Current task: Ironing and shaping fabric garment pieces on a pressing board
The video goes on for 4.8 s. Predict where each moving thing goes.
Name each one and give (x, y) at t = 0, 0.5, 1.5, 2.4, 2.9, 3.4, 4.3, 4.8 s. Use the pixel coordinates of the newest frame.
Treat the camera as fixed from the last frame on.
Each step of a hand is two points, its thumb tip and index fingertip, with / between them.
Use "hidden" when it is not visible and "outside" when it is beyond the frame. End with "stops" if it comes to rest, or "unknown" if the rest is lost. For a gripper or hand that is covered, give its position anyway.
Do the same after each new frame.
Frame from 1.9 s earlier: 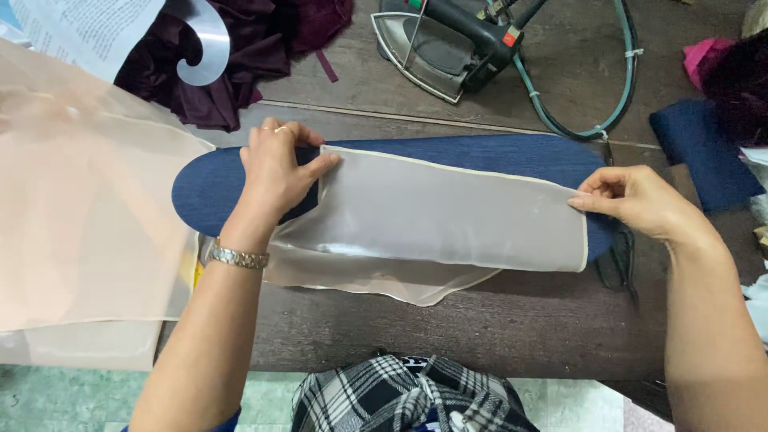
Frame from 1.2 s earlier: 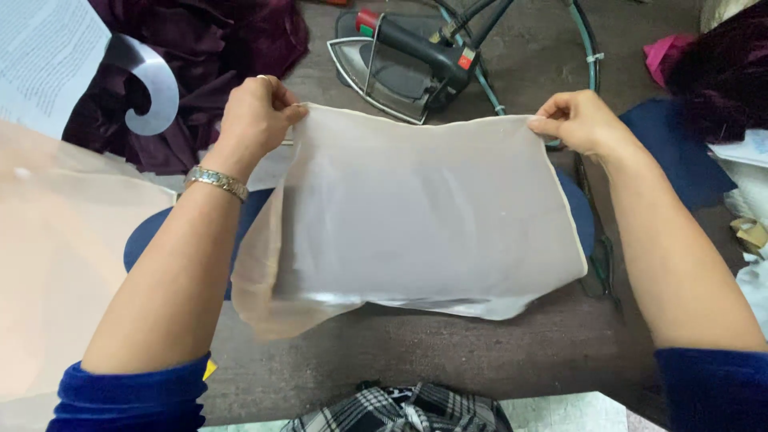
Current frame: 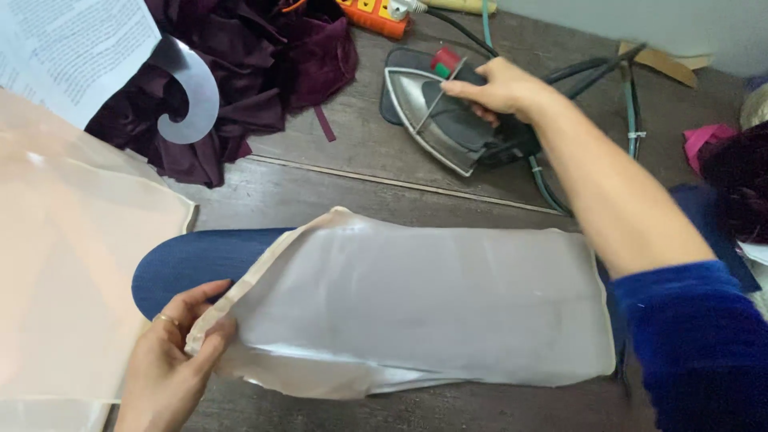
sheer cream fabric sleeve piece: (420, 304) (407, 303) (427, 323) (427, 323) (427, 323) (416, 312) (431, 306) (428, 301)
steam iron with red and green switch: (456, 116) (612, 227) (353, 299) (678, 325) (618, 187) (525, 261) (603, 248) (562, 163)
left hand: (228, 323)/(225, 287) (242, 294)/(222, 261) (156, 278)/(178, 255) (237, 299)/(207, 269) (260, 311)/(228, 285) (254, 301)/(244, 310) (253, 296)/(237, 312) (253, 299)/(241, 316)
right hand: (441, 85)/(471, 100) (631, 195)/(664, 224) (274, 329)/(353, 286) (696, 284)/(732, 334) (621, 146)/(664, 187) (503, 236)/(539, 245) (599, 195)/(675, 239) (540, 124)/(591, 152)

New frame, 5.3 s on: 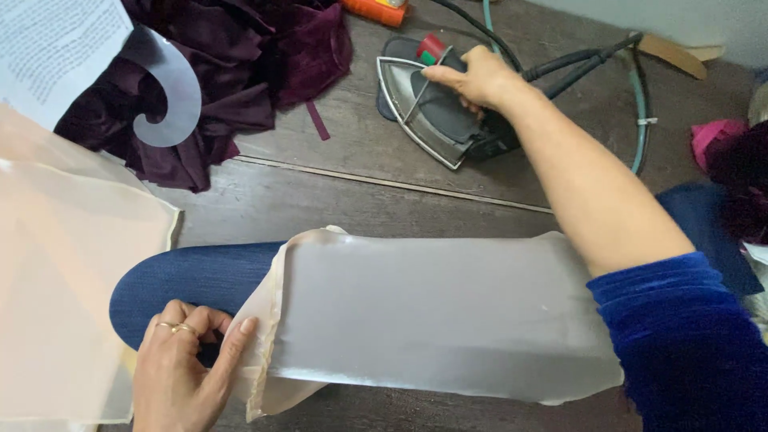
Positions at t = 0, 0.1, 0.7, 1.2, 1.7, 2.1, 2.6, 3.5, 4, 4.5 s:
sheer cream fabric sleeve piece: (426, 314) (427, 317) (435, 304) (434, 294) (439, 305) (443, 308) (419, 309) (428, 301) (420, 295) (405, 304)
steam iron with red and green switch: (446, 108) (447, 112) (461, 122) stops
left hand: (250, 326)/(236, 339) (250, 326)/(235, 338) (313, 332)/(248, 291) (244, 230)/(253, 201) (296, 298)/(221, 249) (287, 313)/(260, 269) (224, 276)/(222, 251) (337, 284)/(270, 263) (302, 232)/(279, 226) (208, 258)/(178, 275)
right hand: (423, 74)/(463, 73) (428, 80)/(461, 87) (571, 243)/(564, 230) (587, 192)/(594, 182) (599, 238)/(603, 222) (610, 305)/(620, 288) (585, 317)/(603, 289) (546, 302)/(560, 264) (546, 301)/(558, 266) (536, 299)/(549, 258)

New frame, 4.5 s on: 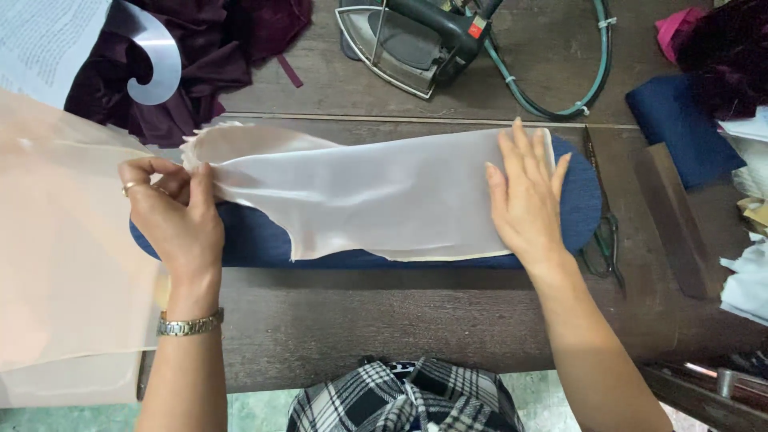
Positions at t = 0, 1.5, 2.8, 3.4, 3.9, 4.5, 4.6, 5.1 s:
sheer cream fabric sleeve piece: (378, 194) (377, 186) (311, 216) (311, 216) (369, 206) (327, 215) (316, 216) (378, 189)
steam iron with red and green switch: (410, 42) (405, 34) (405, 190) (406, 207) (539, 228) (430, 246) (414, 248) (324, 261)
left hand: (198, 162)/(174, 173) (245, 207)/(232, 180) (234, 203)/(232, 184) (302, 241)/(291, 255) (293, 237)/(271, 257) (288, 244)/(264, 250) (286, 244)/(265, 252) (193, 262)/(181, 275)
right hand: (492, 169)/(501, 134) (382, 12)/(408, 19) (381, 182)/(425, 172) (380, 194)/(428, 183) (555, 215)/(561, 195) (415, 246)/(469, 220) (401, 251)/(459, 222) (282, 272)/(348, 228)

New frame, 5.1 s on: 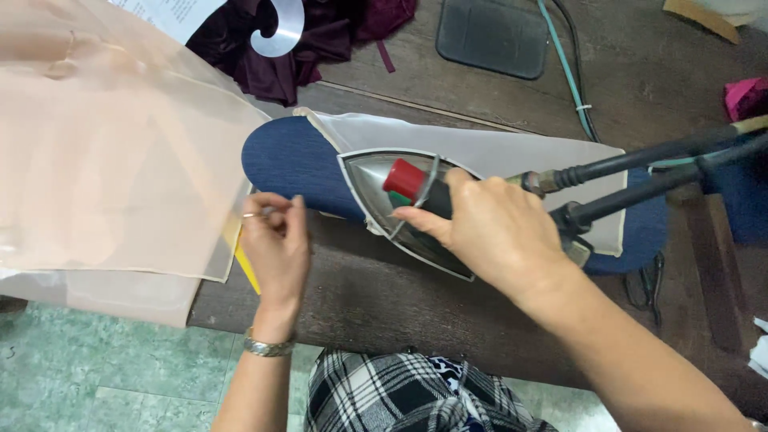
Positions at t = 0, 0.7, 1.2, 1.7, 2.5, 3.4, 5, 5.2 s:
sheer cream fabric sleeve piece: (468, 154) (468, 154) (468, 154) (468, 154) (468, 154) (499, 173) outside (664, 96)
steam iron with red and green switch: (438, 214) (442, 236) (638, 285) (720, 170) (494, 36) stops
left hand: (296, 199)/(285, 208) (303, 172)/(298, 171) (357, 164)/(326, 169) (353, 165)/(330, 174) (342, 168)/(332, 175) (486, 251)/(493, 220) outside (495, 128)/(500, 122)
right hand: (395, 216)/(453, 194) (406, 262)/(458, 238) (655, 271)/(662, 274) (749, 124)/outside outside/(506, 1) (614, 140)/(616, 140) outside (750, 156)/(747, 141)

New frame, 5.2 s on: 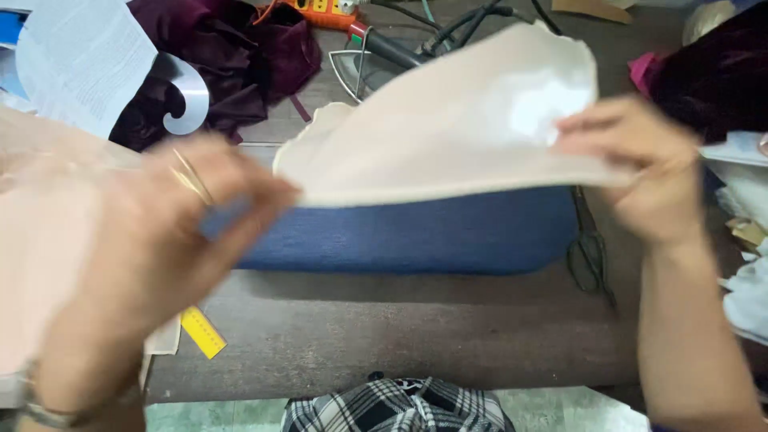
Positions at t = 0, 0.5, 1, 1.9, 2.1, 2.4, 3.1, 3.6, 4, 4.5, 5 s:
sheer cream fabric sleeve piece: (444, 130) (418, 250) (417, 251) (422, 246) (423, 247) (423, 242) (403, 247) (400, 224) (398, 219) (400, 221) (392, 219)
steam iron with red and green switch: (382, 60) (382, 60) (382, 60) (382, 60) (382, 60) (382, 60) (382, 60) (382, 60) (382, 60) (382, 60) (409, 72)
left hand: (288, 193)/(288, 187) (332, 353)/(338, 354) (338, 382)/(345, 368) (316, 246)/(293, 240) (308, 254)/(280, 234) (321, 268)/(320, 254) (281, 273)/(281, 264) (460, 233)/(487, 211) (468, 238)/(492, 206) (481, 242)/(495, 202) (481, 233)/(494, 198)
right hand: (573, 154)/(565, 142) (532, 332)/(490, 320) (482, 367)/(468, 341) (553, 233)/(577, 229) (546, 264)/(557, 262) (517, 281)/(520, 272) (550, 257)/(558, 264) (523, 237)/(525, 227) (529, 232)/(531, 228) (418, 65)/(422, 42) (387, 43)/(407, 50)

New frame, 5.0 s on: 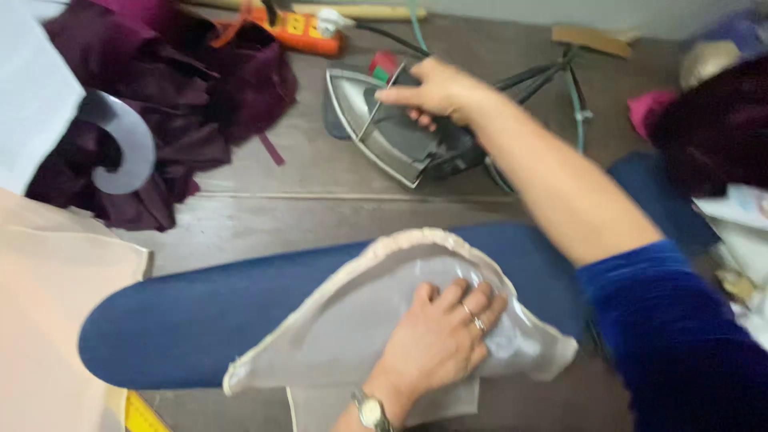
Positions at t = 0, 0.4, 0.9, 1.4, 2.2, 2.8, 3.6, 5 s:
sheer cream fabric sleeve piece: (384, 322) (385, 320) (400, 350) (393, 376) (407, 336) (410, 330) (402, 326) (404, 384)
steam iron with red and green switch: (402, 126) (653, 269) outside (550, 376) (520, 276) (437, 145) (400, 127) (400, 127)
left hand: (490, 340)/(505, 297) (479, 332)/(500, 292) (478, 298)/(503, 273) (467, 305)/(492, 281) (393, 333)/(407, 312) (401, 336)/(408, 307) (348, 352)/(361, 320) (284, 405)/(264, 394)
right hand: (377, 94)/(400, 100) (701, 230)/(733, 286) outside (540, 390)/(574, 364) (500, 239)/(555, 250) (397, 97)/(445, 116) (510, 172)/(511, 166) (474, 325)/(477, 318)

